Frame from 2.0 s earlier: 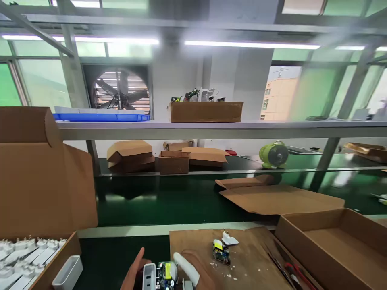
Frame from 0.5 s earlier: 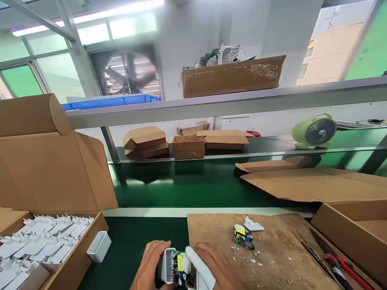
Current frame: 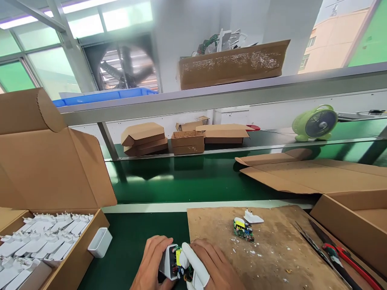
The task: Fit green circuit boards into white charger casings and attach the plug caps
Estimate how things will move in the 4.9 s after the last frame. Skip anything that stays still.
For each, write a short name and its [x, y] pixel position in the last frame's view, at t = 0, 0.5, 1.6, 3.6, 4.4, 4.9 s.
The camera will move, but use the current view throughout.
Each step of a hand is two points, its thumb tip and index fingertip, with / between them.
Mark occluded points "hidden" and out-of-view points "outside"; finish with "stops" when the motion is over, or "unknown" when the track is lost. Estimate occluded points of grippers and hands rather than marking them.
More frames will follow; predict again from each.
white charger casing: [169, 263] [170, 263] [169, 264] [180, 265] [182, 264] [190, 261]
green circuit board with wired plug cap: [182, 263] [182, 263] [180, 262] [162, 259] [176, 236] [177, 243]
left hand: [175, 267]/[173, 242] [175, 267]/[174, 244] [171, 270]/[174, 245] [163, 268]/[166, 233] [189, 283]/[167, 238] [172, 259]/[176, 249]
right hand: [202, 268]/[183, 248] [205, 282]/[184, 258] [205, 284]/[186, 267] [197, 288]/[176, 276] [186, 256]/[180, 255] [190, 268]/[181, 249]

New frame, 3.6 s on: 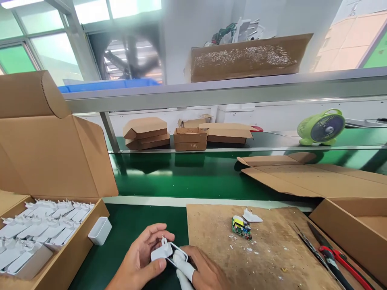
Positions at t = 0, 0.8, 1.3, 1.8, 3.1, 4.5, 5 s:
white charger casing: [177, 257] [178, 256] [186, 253] [178, 247] [177, 216] stops
green circuit board with wired plug cap: [162, 251] [178, 230] [179, 237] [176, 234] [177, 207] hidden [179, 204]
green circuit board with wired plug cap: [242, 227] [242, 227] [242, 227] [242, 227] [242, 227] hidden [211, 256]
left hand: [163, 259]/[167, 226] [187, 274]/[167, 230] [171, 251]/[176, 242] [174, 253]/[171, 257] [181, 221]/[180, 222] unknown
right hand: [194, 280]/[174, 267] [186, 249]/[180, 248] [188, 260]/[180, 242] [185, 270]/[184, 246] [185, 272]/[181, 253] unknown

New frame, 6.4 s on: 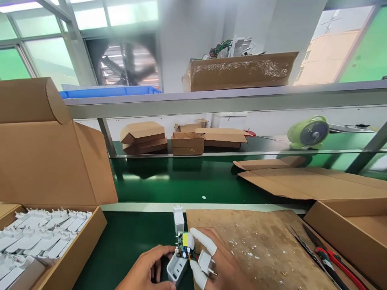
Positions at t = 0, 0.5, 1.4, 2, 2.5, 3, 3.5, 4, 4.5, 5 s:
white charger casing: [177, 268] [181, 269] [171, 257] [170, 257] [171, 257] [180, 257] [178, 260] [179, 262] [176, 261] [182, 259]
green circuit board with wired plug cap: [186, 244] [187, 241] [180, 257] [180, 257] [180, 257] [176, 277] [167, 251] [170, 249] [171, 238] [174, 258]
left hand: [177, 288]/[176, 250] outside/[181, 252] [169, 261]/[175, 237] [167, 265]/[176, 238] [169, 266]/[175, 239] [173, 276]/[178, 244] [170, 256]/[171, 238] [172, 259]/[166, 248] [183, 289]/[172, 245] [175, 274]/[175, 264]
right hand: [201, 263]/[190, 235] [195, 255]/[195, 227] [201, 284]/[180, 243] outside/[178, 240] [202, 289]/[179, 242] [184, 286]/[178, 252] [189, 280]/[170, 268] [186, 283]/[170, 266] [186, 250]/[178, 253] [185, 274]/[181, 247]

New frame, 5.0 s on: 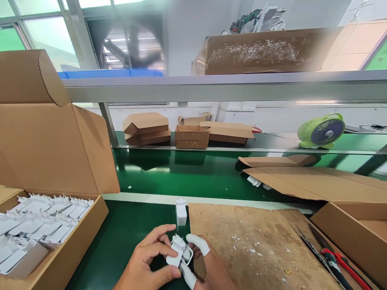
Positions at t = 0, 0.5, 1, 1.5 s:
white charger casing: [186, 255] [183, 263] [187, 250] [179, 255]
green circuit board with wired plug cap: [176, 251] [178, 252] [189, 230] [184, 230]
left hand: [179, 268]/[178, 257] [187, 260]/[177, 259] [183, 269]/[173, 234] [180, 268]/[176, 243]
right hand: [187, 267]/[184, 240] [190, 276]/[183, 259] [195, 240]/[188, 238] [188, 249]/[182, 246]

